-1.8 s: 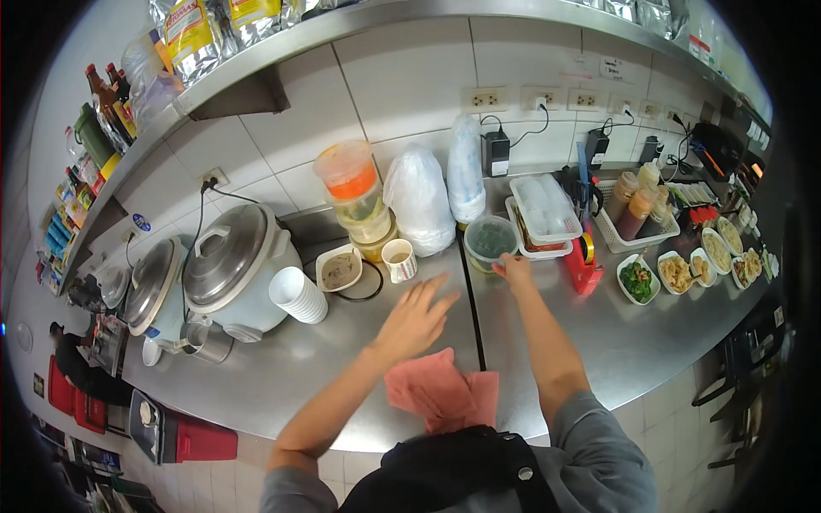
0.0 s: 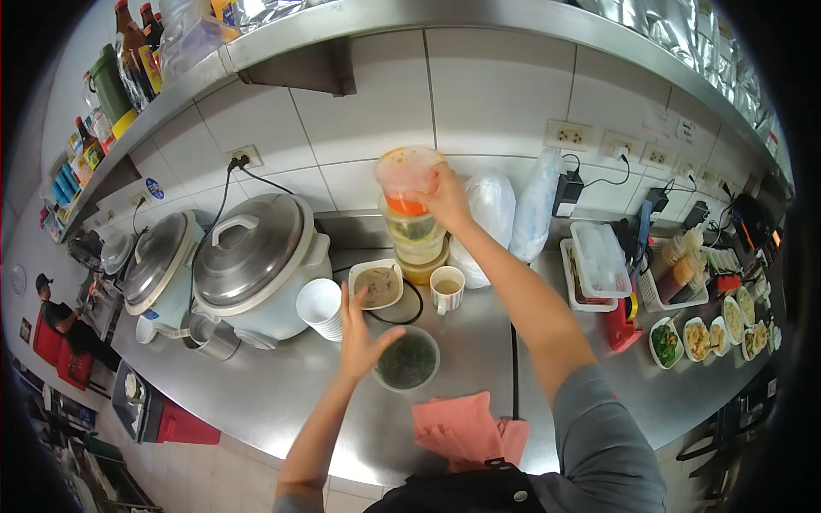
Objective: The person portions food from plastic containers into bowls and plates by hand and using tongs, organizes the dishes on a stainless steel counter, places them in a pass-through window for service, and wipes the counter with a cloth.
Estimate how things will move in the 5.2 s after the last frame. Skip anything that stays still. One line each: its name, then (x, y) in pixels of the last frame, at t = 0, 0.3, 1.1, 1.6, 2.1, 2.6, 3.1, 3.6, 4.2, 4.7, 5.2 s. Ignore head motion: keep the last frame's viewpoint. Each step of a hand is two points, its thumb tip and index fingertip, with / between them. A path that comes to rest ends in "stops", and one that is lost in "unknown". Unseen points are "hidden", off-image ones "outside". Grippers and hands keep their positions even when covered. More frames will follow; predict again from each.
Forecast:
clear tub with yellow lining: (413, 224) (404, 211) (485, 364) (480, 398) (476, 395) (480, 398) (480, 394) (489, 394) (393, 411) (337, 397) (345, 389)
lidded tub of orange sauce: (409, 181) (454, 177) (557, 343) stops
clear round plastic lid: hidden (401, 200) (486, 361) (478, 395) (477, 393) (416, 374) (381, 434) (384, 441) stops
bunch of green herb leaves: hidden hidden (488, 372) (488, 401) (488, 396) (482, 406) (473, 409) (481, 406) (397, 412) (344, 402) (343, 402)
left hand: (403, 331)/(362, 290) (419, 232)/(387, 208) (484, 402)/(456, 384) (480, 431)/(483, 407) (481, 429)/(485, 406) (406, 394)/(409, 385) (373, 438)/(348, 427) (474, 419)/(467, 421) (377, 443)/(378, 438) (326, 418)/(328, 416) (334, 412)/(335, 416)
right hand: (409, 197)/(432, 176) (460, 217)/(489, 198) (537, 388)/(564, 351) (479, 434)/(515, 373) (479, 430)/(512, 377) (490, 433)/(520, 377) (484, 420)/(477, 411) (490, 418)/(484, 408) (439, 350)/(436, 341) (428, 403)/(425, 396) (355, 407)/(348, 400)

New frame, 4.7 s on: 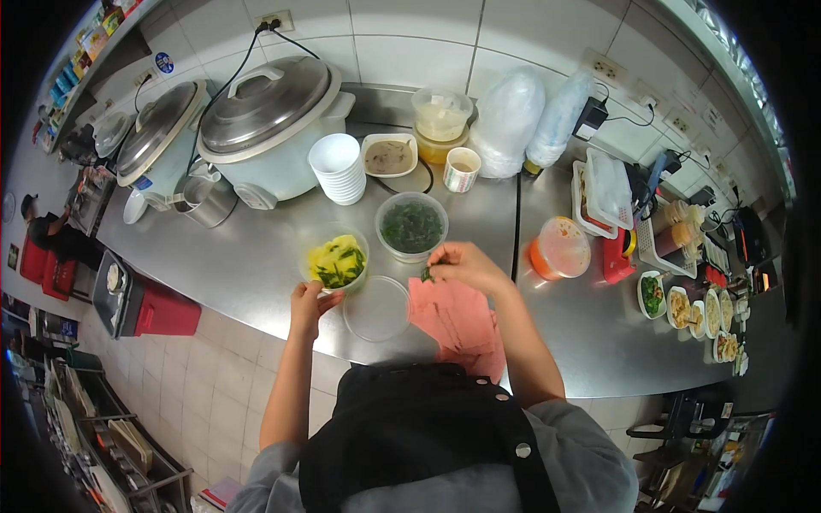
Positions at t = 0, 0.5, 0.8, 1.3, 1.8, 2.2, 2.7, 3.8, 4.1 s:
clear tub of chopped dark greens: (412, 230) (412, 230) (412, 230) (412, 230) (422, 233) (421, 237) (424, 244) (377, 227) (381, 220)
clear tub with yellow lining: (335, 260) (344, 254) (342, 245) stops
clear round plastic lid: (412, 223) (412, 223) (412, 223) (412, 223) (423, 229) (419, 230) (424, 238) (369, 220) (374, 213)
bunch of green herb leaves: (340, 269) (340, 268) (344, 253) stops
left hand: (320, 281)/(322, 281) (330, 276)/(329, 282) (326, 278)/(321, 281) (343, 288)/(342, 286) (411, 272)/(386, 237) (403, 268)/(390, 241) (402, 264)/(385, 237) (378, 264)/(385, 261) (379, 254)/(385, 249)
right hand: (434, 270)/(432, 264) (354, 270)/(348, 261) (397, 284)/(398, 277) (362, 250)/(364, 230) (422, 262)/(417, 239) (411, 260)/(419, 252) (428, 272)/(421, 254) (394, 260)/(375, 251) (400, 249)/(383, 242)

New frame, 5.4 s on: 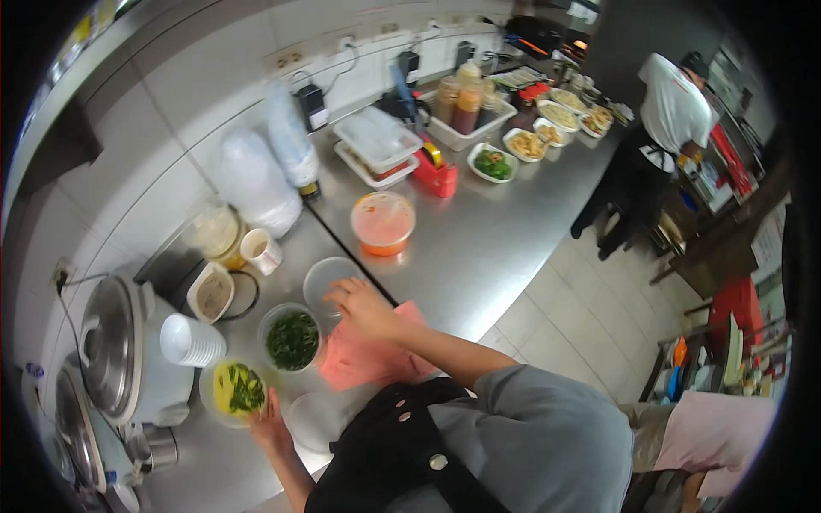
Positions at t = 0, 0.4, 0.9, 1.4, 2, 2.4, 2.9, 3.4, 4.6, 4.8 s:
clear tub with yellow lining: (236, 389) (245, 334) (248, 320) (263, 323) (246, 323) (241, 316) (247, 311) (239, 316) (260, 325) (264, 327)
clear round plastic lid: (333, 285) (306, 308) stops
bunch of green herb leaves: (245, 390) (241, 345) (249, 334) (290, 346) (290, 346) hidden hidden hidden hidden hidden
left hand: (250, 404)/(251, 390) (260, 368)/(236, 353) (269, 354)/(218, 338) (265, 360)/(225, 342) (255, 354)/(213, 340) (255, 352)/(218, 335) (263, 350)/(226, 328) (258, 351)/(214, 335) (260, 356)/(228, 335) (262, 356)/(239, 338)
right hand: (343, 309)/(329, 299) (275, 332)/(259, 333) (271, 318)/(249, 312) (312, 321)/(308, 314) (300, 324)/(276, 313) (272, 324)/(252, 322) (258, 326)/(245, 321) (270, 305)/(256, 293) (295, 318)/(270, 297) (295, 319)/(269, 302)

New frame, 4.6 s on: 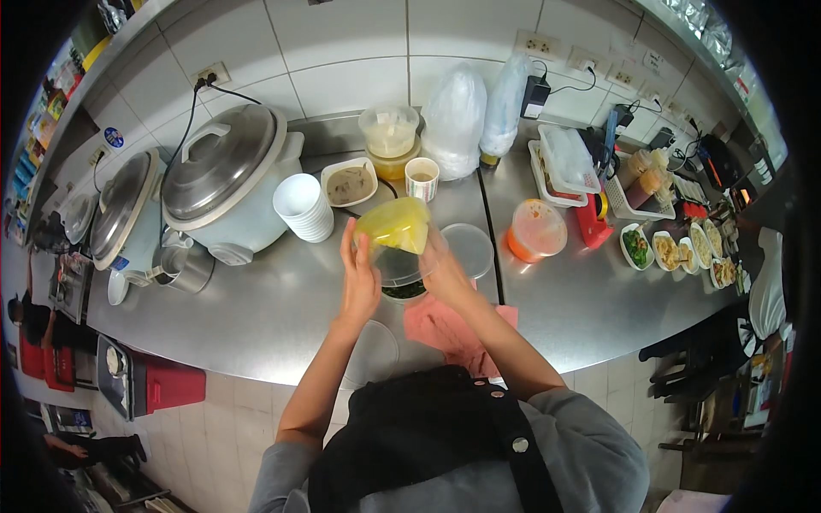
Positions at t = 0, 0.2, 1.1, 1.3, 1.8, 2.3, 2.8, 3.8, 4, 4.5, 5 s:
clear tub with yellow lining: (394, 237) (397, 242) (367, 225) (383, 218) (331, 245) (320, 282) stops
clear round plastic lid: (467, 250) (467, 250) (467, 250) (467, 250) (467, 250) (460, 248) (461, 244) (397, 273) (387, 275) (394, 261) (395, 274)
left hand: (368, 263)/(364, 226) (369, 264)/(374, 235) (359, 261)/(331, 228) (377, 262)/(344, 224) (330, 276)/(294, 256) (302, 299)/(298, 299) (334, 342)/(329, 339) (397, 285)/(379, 261) (411, 310)/(402, 284) (400, 302)/(393, 288) (386, 314)/(397, 304)
right hand: (424, 253)/(417, 221) (424, 254)/(415, 224) (432, 243)/(420, 232) (391, 233)/(389, 225) (419, 264)/(418, 253) (467, 281)/(470, 276) (458, 272)/(463, 266) (382, 241)/(381, 234) (378, 258)/(370, 251) (438, 210)/(441, 206) (431, 250)/(430, 244)

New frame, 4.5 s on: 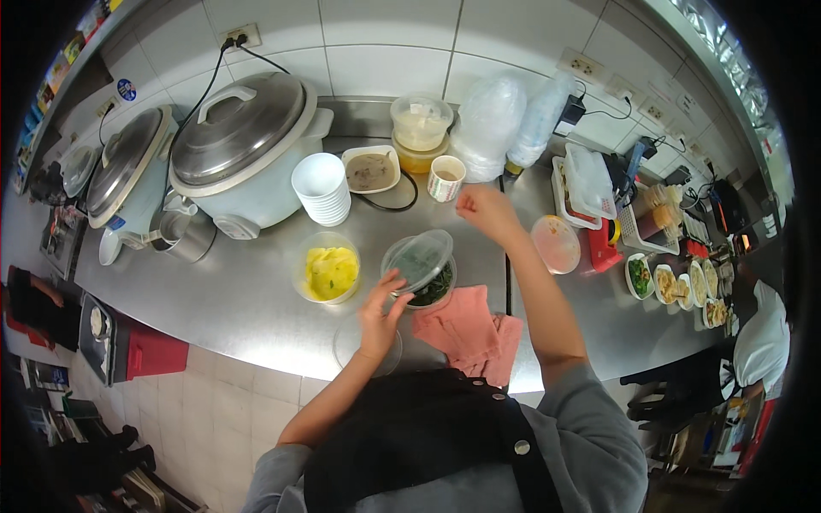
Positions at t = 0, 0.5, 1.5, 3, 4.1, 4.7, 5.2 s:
clear tub of chopped dark greens: (422, 276) (416, 277) (420, 260) (425, 90) stops
clear tub with yellow lining: (327, 269) (327, 269) (327, 269) (344, 298) (339, 302) (219, 68) hidden
clear round plastic lid: (367, 345) (367, 345) (367, 345) (308, 291) (339, 298) (210, 63) hidden
clear round plastic lid: (421, 260) (414, 273) (422, 252) (426, 80) stops
left hand: (412, 301)/(408, 286) (395, 310)/(408, 303) (388, 283)/(385, 257) (324, 330)/(332, 308) (320, 305)/(318, 300) (153, 145)/(151, 108) unknown
right hand: (462, 213)/(465, 208) (447, 252)/(446, 244) (445, 229)/(450, 233) (371, 286)/(376, 286) (361, 278)/(365, 266) (420, 199)/(391, 178) (514, 308)/(512, 301)

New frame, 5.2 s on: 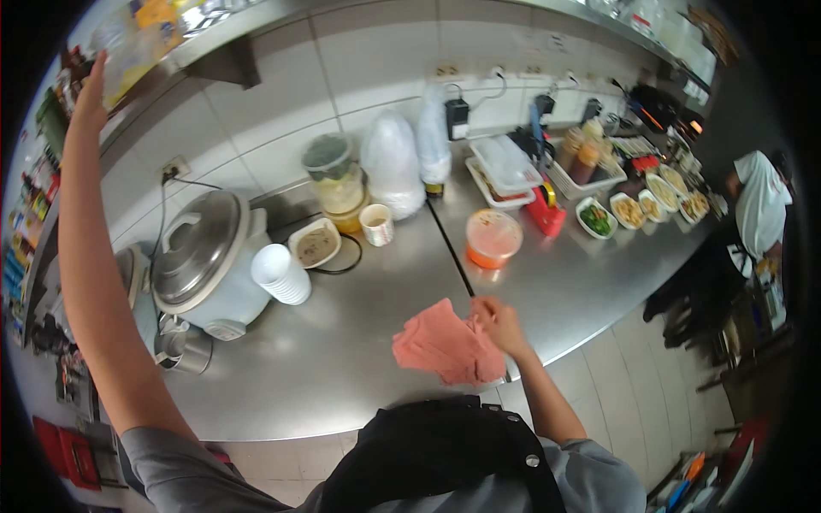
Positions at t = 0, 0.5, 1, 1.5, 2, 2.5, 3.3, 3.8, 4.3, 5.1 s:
lidded tub of orange sauce: (493, 239) (491, 240) (442, 257) (376, 159) (330, 141) stops
pink cleaning cloth: (440, 341) (440, 341) (440, 341) (440, 341) (440, 341) (438, 329) (598, 305) (594, 314) (640, 287) (680, 262)
pink cleaning cloth: (489, 360) (489, 360) (489, 360) (489, 360) (489, 360) (489, 360) (486, 315) (559, 321) (628, 297) (667, 263)
left hand: (107, 51)/(108, 55) (269, 176)/(261, 146) (320, 166)/(320, 173) (325, 173)/(328, 186) (366, 347)/(341, 329) (366, 358)/(362, 358) (471, 358)/(472, 345) (550, 353)/(558, 331) (619, 313)/(622, 297) (664, 278)/(664, 264)
right hand: (480, 304)/(477, 299) (515, 238)/(507, 242) (472, 255)/(463, 261) (414, 147)/(405, 156) (346, 121)/(347, 131) (434, 349)/(420, 326) (584, 301)/(597, 287) (578, 320)/(584, 304) (629, 294)/(630, 280) (675, 259)/(676, 252)

